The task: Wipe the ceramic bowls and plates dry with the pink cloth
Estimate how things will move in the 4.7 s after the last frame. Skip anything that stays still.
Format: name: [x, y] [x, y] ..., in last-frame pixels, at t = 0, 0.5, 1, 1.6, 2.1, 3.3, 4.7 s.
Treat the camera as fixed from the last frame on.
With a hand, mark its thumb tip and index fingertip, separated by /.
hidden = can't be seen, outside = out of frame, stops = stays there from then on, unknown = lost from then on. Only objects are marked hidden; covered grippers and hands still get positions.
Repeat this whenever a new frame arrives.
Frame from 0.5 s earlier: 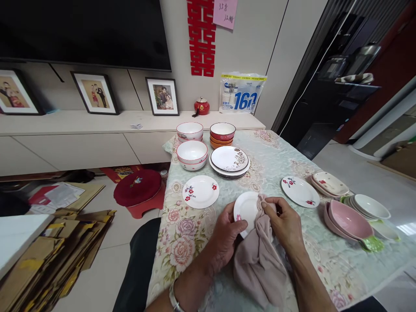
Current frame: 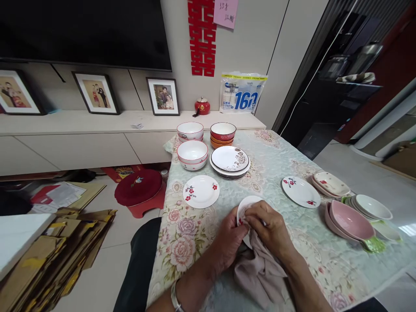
small white plate with red flowers: [248, 214] [250, 217] [248, 221] [251, 215] [247, 223] [250, 213] [249, 220]
pink cloth: [259, 270] [260, 262] stops
left hand: [256, 230]/[256, 206] [253, 241]/[259, 210] [251, 242]/[259, 218] [258, 237]/[257, 203] [257, 243]/[263, 214] [256, 234]/[256, 204] [251, 237]/[258, 215]
right hand: [249, 215]/[246, 218] [262, 204]/[262, 204] [257, 206]/[254, 201] [270, 201]/[267, 199] [255, 209]/[249, 206] [266, 203]/[266, 204] [260, 204]/[259, 202]

